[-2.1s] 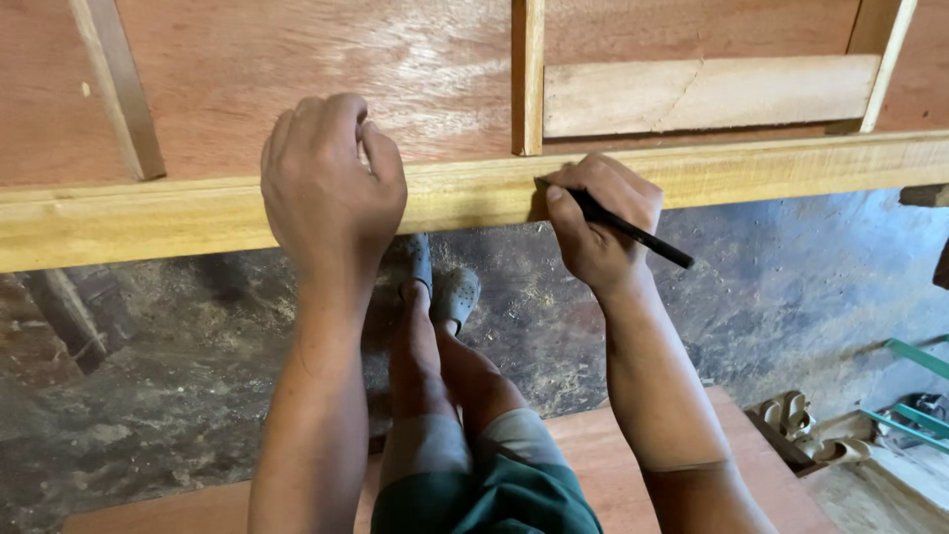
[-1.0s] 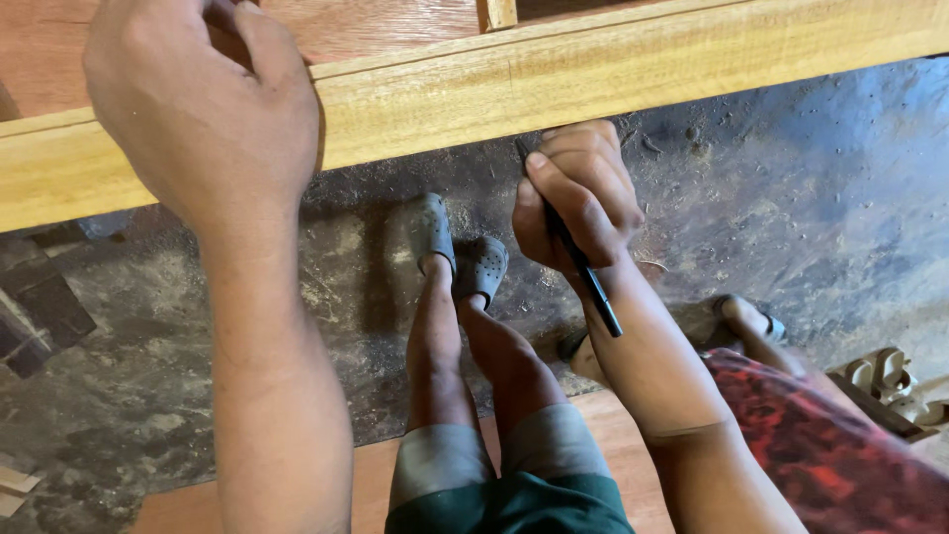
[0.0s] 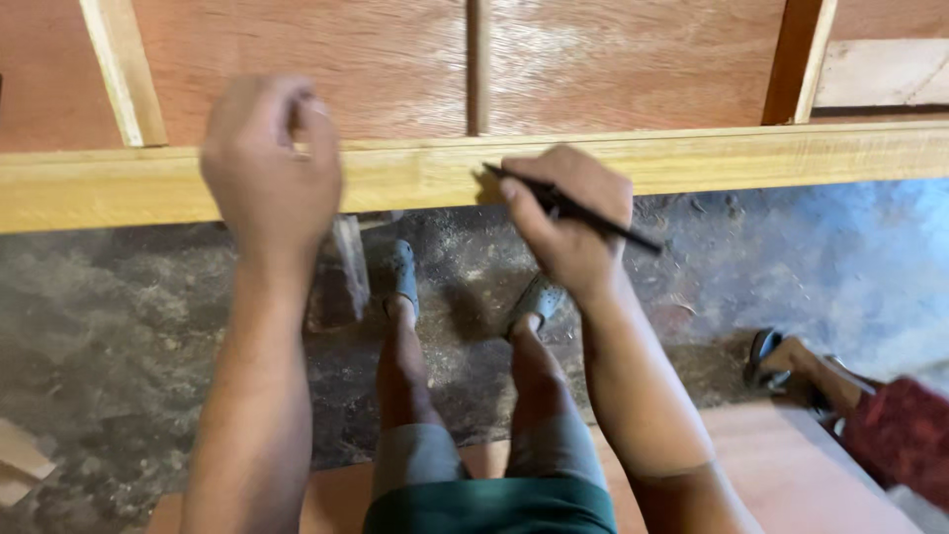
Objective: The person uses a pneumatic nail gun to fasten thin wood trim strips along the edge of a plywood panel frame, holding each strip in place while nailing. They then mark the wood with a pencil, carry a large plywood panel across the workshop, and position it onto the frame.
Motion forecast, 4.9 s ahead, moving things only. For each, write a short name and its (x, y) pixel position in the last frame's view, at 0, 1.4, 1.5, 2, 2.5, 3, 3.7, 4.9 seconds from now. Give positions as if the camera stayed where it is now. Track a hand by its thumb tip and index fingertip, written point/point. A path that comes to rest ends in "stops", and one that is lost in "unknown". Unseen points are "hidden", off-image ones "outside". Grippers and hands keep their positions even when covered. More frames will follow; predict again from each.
black marking pencil: (574, 209) (516, 291) (516, 289) (490, 289) (311, 276) (291, 231) (222, 331) (300, 491)
hand saw with orange and black handle: hidden hidden hidden hidden (3, 68) (3, 68) (3, 68) outside
left hand: (299, 98)/(312, 103) (297, 142)/(307, 135) (301, 134)/(306, 135) (306, 106)/(315, 110) outside outside outside outside
right hand: (508, 180)/(512, 169) (493, 243)/(500, 239) (495, 245)/(501, 239) (471, 251)/(472, 246) (252, 238)/(261, 220) (233, 200)/(239, 187) (199, 266)/(202, 258) (190, 476)/(179, 468)

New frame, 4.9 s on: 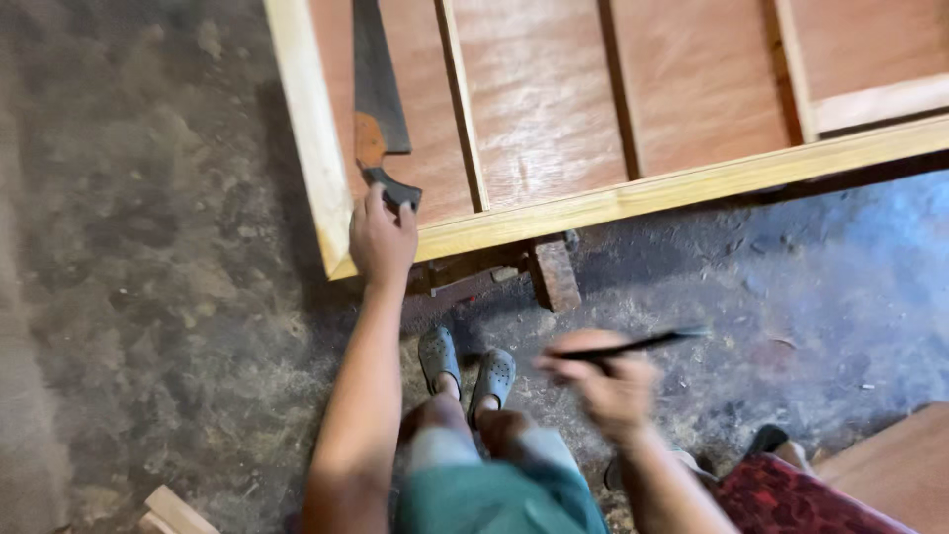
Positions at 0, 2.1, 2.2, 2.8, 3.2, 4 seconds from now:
hand saw with orange and black handle: (375, 101) outside outside outside outside outside
left hand: (406, 201)/(381, 184) outside outside outside outside outside

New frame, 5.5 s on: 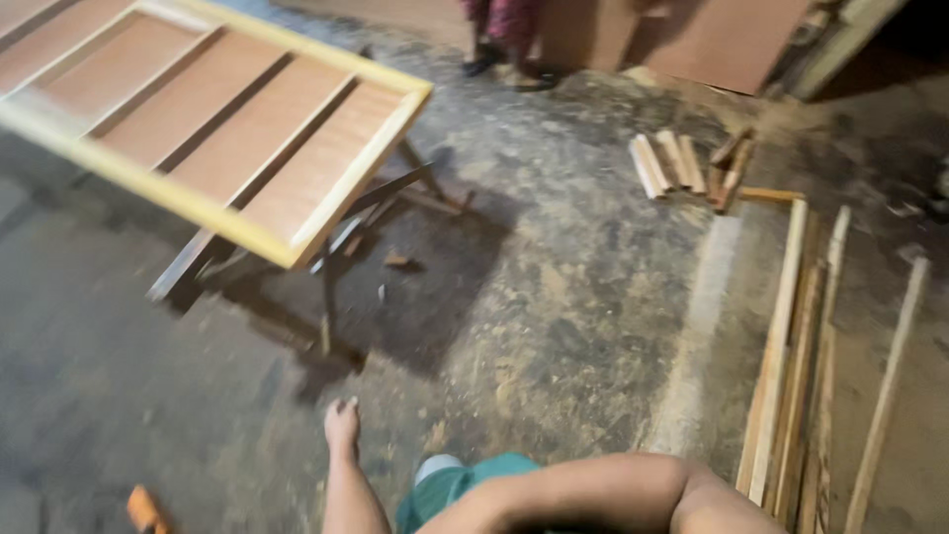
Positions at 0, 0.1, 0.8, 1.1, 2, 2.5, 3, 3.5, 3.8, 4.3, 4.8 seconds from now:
large plywood panel: (430, 21) (430, 21) (430, 21) (430, 21) (430, 21) outside outside outside outside outside outside
left hand: (359, 383)/(341, 384) (371, 329)/(361, 328) (491, 158)/(480, 164) (524, 113)/(503, 105) (508, 73)/(491, 80) (529, 61)/(506, 73) (561, 36)/(542, 48) (548, 48)/(530, 64) (549, 55)/(534, 74) (525, 8)/(508, 34) (468, 28)/(478, 44)
right hand: outside (406, 489)/(379, 482) (481, 141)/(474, 149) (530, 86)/(526, 88) outside outside outside outside outside outside outside

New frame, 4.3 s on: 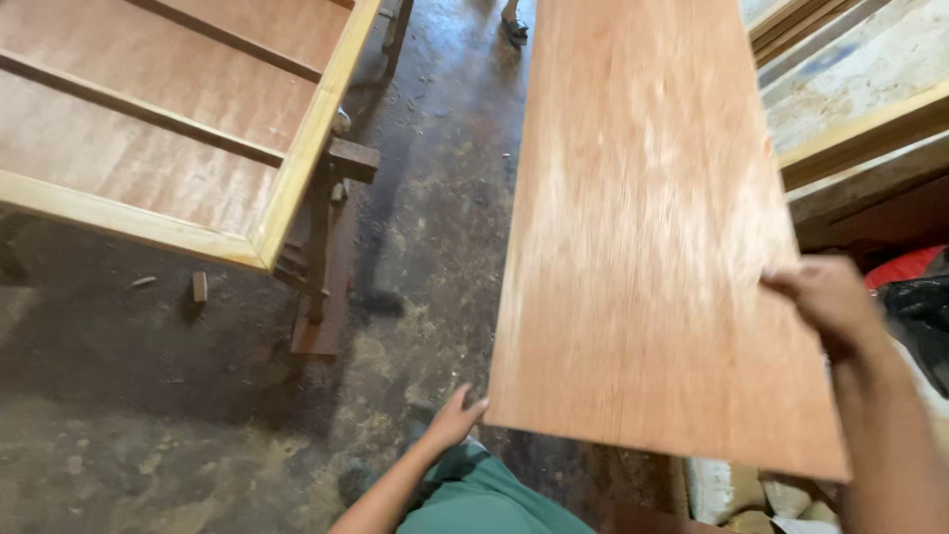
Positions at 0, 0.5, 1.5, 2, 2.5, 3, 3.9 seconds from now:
large plywood panel: (645, 200) (588, 111) outside (165, 25) (168, 118) (185, 145) (180, 19)
left hand: (492, 393)/(470, 374) (427, 313)/(431, 333) (220, 269)/(214, 242) outside outside outside outside
right hand: (767, 278)/(764, 286) (672, 110)/(667, 133) outside (172, 153)/(201, 177) (271, 242)/(290, 244) (259, 266)/(293, 272) (207, 263)/(263, 260)

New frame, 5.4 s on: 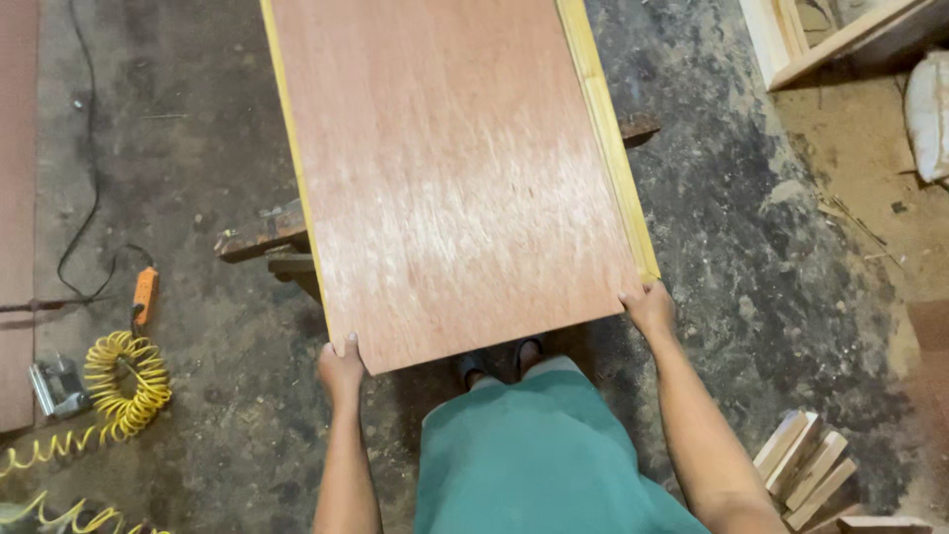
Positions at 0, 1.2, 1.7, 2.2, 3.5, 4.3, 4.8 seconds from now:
large plywood panel: (445, 148) (488, 243) (479, 268) (487, 243) (487, 264) stops
left hand: (353, 325)/(341, 339) (387, 496)/(380, 504) (377, 509)/(379, 520) (393, 509)/(386, 516) (397, 486)/(396, 489) (391, 486)/(390, 489) (392, 483)/(362, 491)
right hand: (611, 285)/(641, 272) (666, 467)/(689, 465) (678, 492)/(697, 494) (669, 489)/(692, 493) (668, 454)/(686, 449) (682, 453)/(693, 456) (689, 464)/(704, 451)

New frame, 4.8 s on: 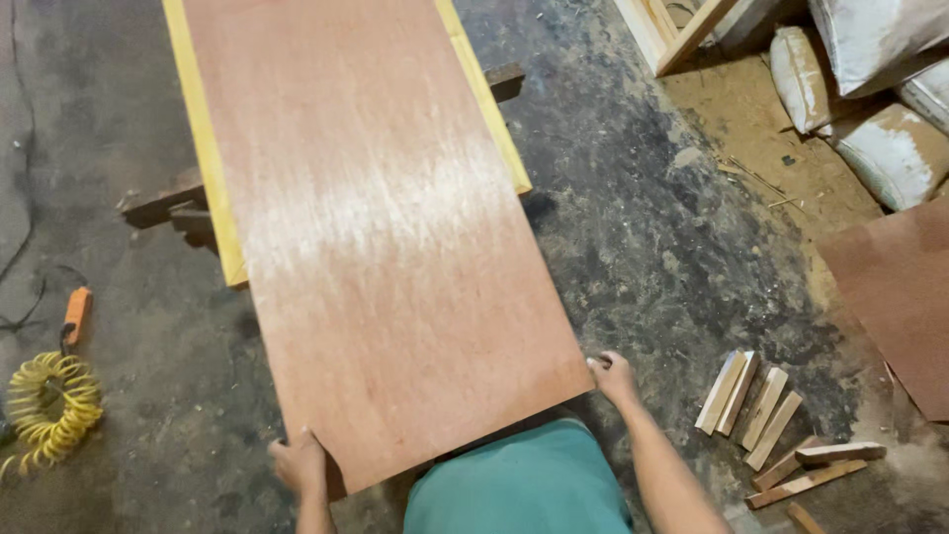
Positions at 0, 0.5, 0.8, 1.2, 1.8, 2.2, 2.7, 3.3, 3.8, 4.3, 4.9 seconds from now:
large plywood panel: (371, 193) (224, 125) stops
left hand: (308, 416)/(280, 430) (513, 276)/(469, 264) (567, 243)/(531, 220) (588, 179)/(561, 154) outside outside outside outside outside outside outside
right hand: (579, 345)/(595, 337) (689, 322)/(696, 319) (722, 268)/(725, 273) (685, 171)/(689, 171) outside outside outside outside outside outside outside

